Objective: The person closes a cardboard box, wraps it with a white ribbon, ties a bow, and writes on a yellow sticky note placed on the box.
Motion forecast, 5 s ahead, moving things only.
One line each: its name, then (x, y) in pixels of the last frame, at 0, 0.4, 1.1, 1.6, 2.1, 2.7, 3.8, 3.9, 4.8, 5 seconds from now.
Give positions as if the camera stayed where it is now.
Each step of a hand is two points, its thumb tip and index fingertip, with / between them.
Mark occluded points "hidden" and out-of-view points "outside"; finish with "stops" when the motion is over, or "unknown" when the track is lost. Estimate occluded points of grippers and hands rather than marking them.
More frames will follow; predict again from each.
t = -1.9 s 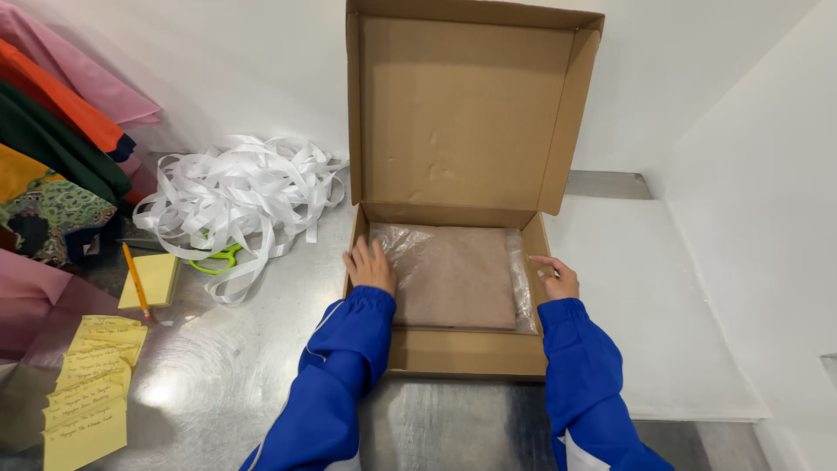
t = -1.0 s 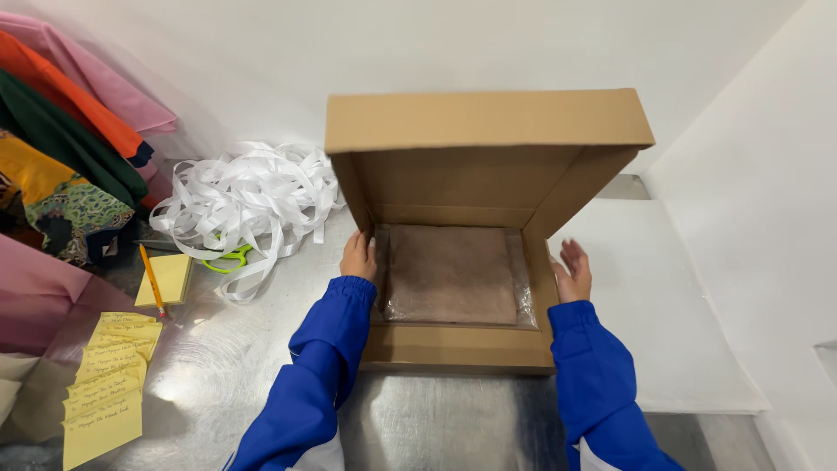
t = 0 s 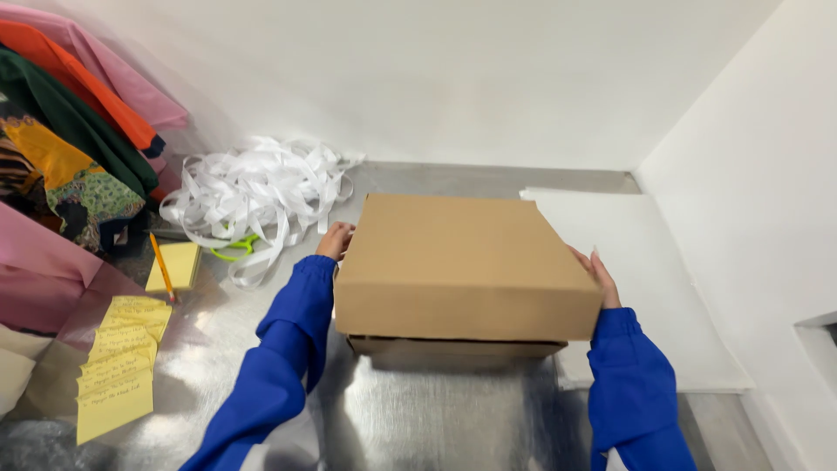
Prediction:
brown cardboard box: (463, 275) (453, 285) (453, 295) (453, 293) (452, 284) (453, 276) stops
left hand: (346, 225)/(356, 227) (360, 295)/(350, 272) (356, 318)/(347, 324) (357, 316)/(347, 327) (347, 317)/(346, 315) (345, 326)/(344, 314) (344, 325)/(343, 313) (345, 326)/(343, 313) (396, 354)/(378, 325) (366, 337)/(332, 317)
right hand: (593, 258)/(570, 246) (543, 319)/(557, 291) (547, 328)/(554, 311) (548, 329)/(553, 310) (555, 338)/(555, 321) (504, 358)/(557, 334) (397, 355)/(391, 335) (413, 358)/(410, 336) (513, 340)/(533, 320) (546, 327)/(571, 317)

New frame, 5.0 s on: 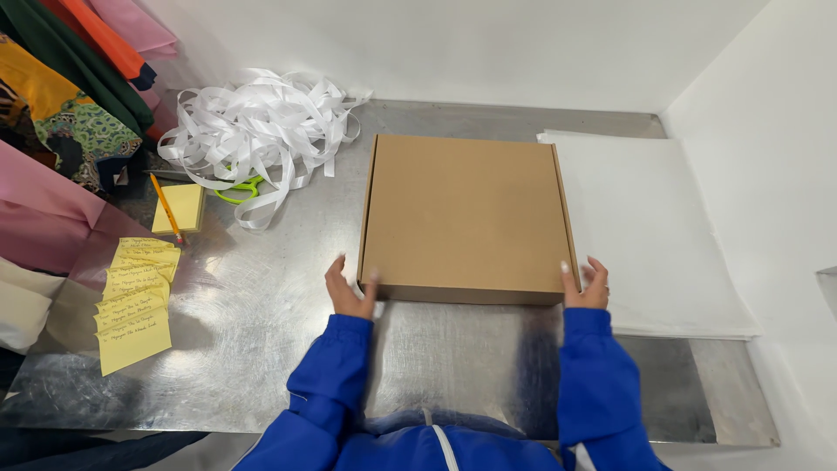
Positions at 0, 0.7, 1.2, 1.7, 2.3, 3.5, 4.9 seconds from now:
brown cardboard box: (467, 218) (449, 225) (418, 243) (413, 255) stops
length of white ribbon: hidden hidden hidden (251, 203) (269, 199) (367, 268) (417, 259)
left hand: (378, 275)/(344, 256) (357, 252)/(345, 271) (310, 281)/(311, 298) (245, 238)/(248, 242) (267, 236)/(264, 218) (240, 279)/(238, 285) (261, 264)/(256, 268)
right hand: (558, 267)/(584, 258) (536, 257)/(559, 263) (433, 243)/(442, 221) (379, 248)/(382, 235) (383, 250)/(385, 240) (524, 252)/(510, 253) (561, 227)/(556, 228)

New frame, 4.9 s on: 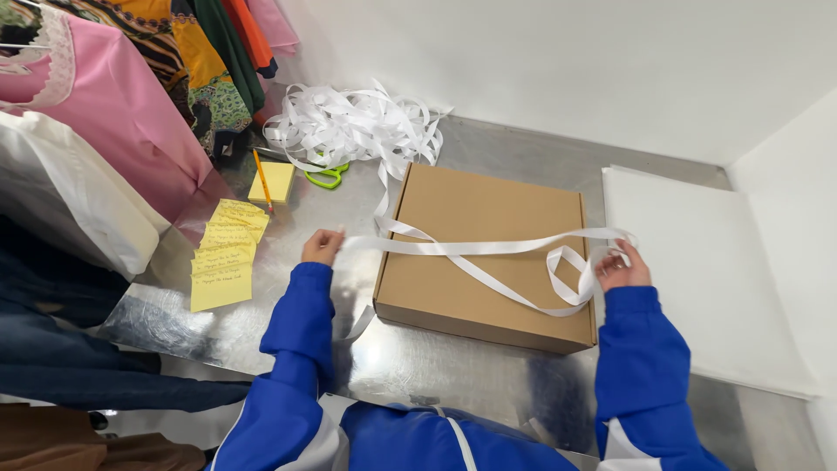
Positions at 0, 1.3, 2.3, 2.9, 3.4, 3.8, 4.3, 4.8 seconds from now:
length of white ribbon: (484, 247) (474, 251) (481, 258) (444, 231) (496, 269) (504, 292) (487, 311) (478, 245)
left hand: (345, 231)/(339, 234) (285, 224)/(306, 230) (403, 219)/(399, 222) (352, 227)/(337, 225) (504, 262)/(504, 266) (473, 290)/(470, 294) (403, 304)/(409, 309) (382, 213)/(381, 220)
right hand: (622, 240)/(616, 241) (684, 264)/(655, 258) (596, 270)/(601, 246) (499, 253)/(502, 249) (505, 267)/(507, 249) (534, 296)/(538, 288) (572, 320)/(571, 314) (579, 267)/(582, 268)

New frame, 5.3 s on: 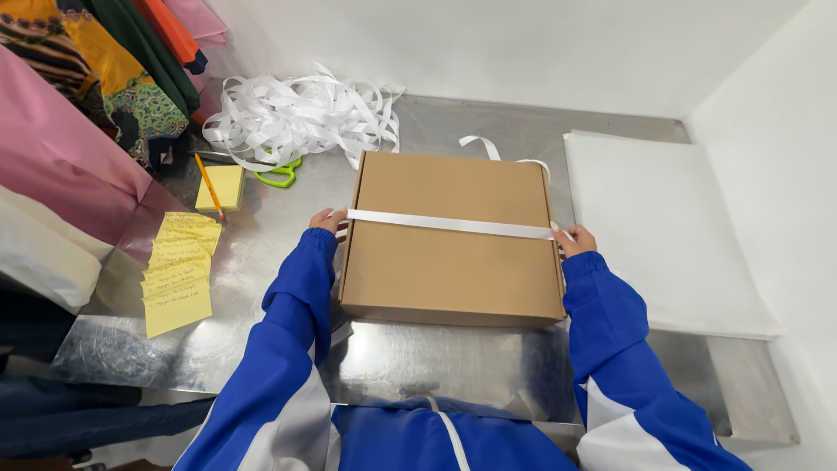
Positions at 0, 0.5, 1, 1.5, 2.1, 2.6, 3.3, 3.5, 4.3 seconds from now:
brown cardboard box: (452, 238) (455, 244) (458, 239) (455, 243) (455, 243) (455, 243) (456, 246) (458, 246) (474, 166)
length of white ribbon: (451, 224) (455, 234) (458, 229) (453, 218) (457, 221) (455, 226) (456, 231) (459, 231) (372, 219)
left hand: (348, 207)/(346, 215) (351, 226)/(349, 230) (356, 222)/(356, 225) (306, 193)/(302, 199) (337, 202)/(332, 192) (360, 207)/(349, 216) (347, 235)/(347, 236) (354, 217)/(336, 225) (358, 177)/(362, 179)
right hand: (554, 227)/(562, 233) (557, 245)/(557, 246) (558, 248)/(558, 242) (580, 228)/(580, 233) (593, 227)/(598, 230) (556, 228)/(558, 232) (555, 246)/(554, 249) (559, 249)/(556, 248) (571, 198)/(567, 203)

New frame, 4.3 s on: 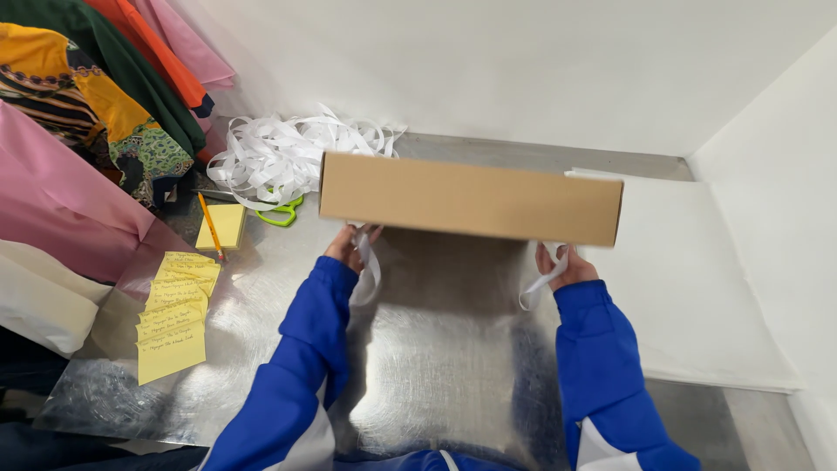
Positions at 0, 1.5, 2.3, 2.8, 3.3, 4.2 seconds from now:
brown cardboard box: (468, 209) (471, 145) stops
length of white ribbon: (368, 262) (469, 207) (466, 207) (468, 207) (472, 198) (481, 208)
left hand: (354, 221)/(358, 223) (465, 194)/(468, 197) (467, 199)/(464, 209) (463, 200)/(461, 204) (463, 196)/(467, 208) (465, 225)/(468, 232)
right hand: (565, 241)/(561, 246) (496, 189)/(501, 188) (468, 209)/(470, 215) (481, 209)/(486, 212) (483, 199)/(488, 202) (491, 202)/(495, 211)

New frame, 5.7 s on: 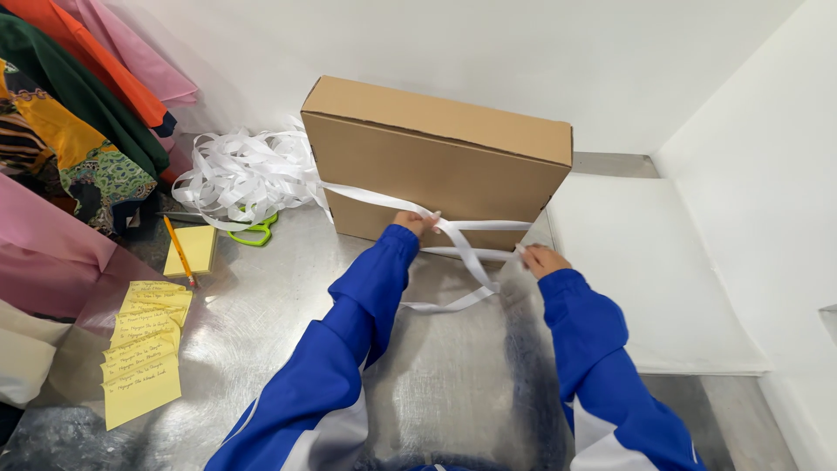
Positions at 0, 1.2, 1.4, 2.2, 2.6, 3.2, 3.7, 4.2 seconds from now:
brown cardboard box: (434, 167) (434, 167) (434, 167) (434, 167) (441, 175) (445, 182) (443, 208) (446, 206)
length of white ribbon: (447, 228) (433, 214) (435, 212) (424, 211) (425, 205) (431, 209) (430, 253) (438, 264)
left hand: (439, 218)/(431, 227) (411, 216)/(408, 225) (408, 216)/(407, 223) (429, 172)/(412, 169) (453, 152)/(438, 141) (455, 163)/(450, 159) (431, 232)/(427, 224) (425, 245)/(419, 236)
right hand: (520, 248)/(522, 261) (453, 213)/(447, 215) (457, 208)/(449, 217) (411, 233)/(407, 235) (418, 235)/(411, 243) (426, 237)/(419, 243) (450, 265)/(451, 260) (494, 247)/(490, 246)

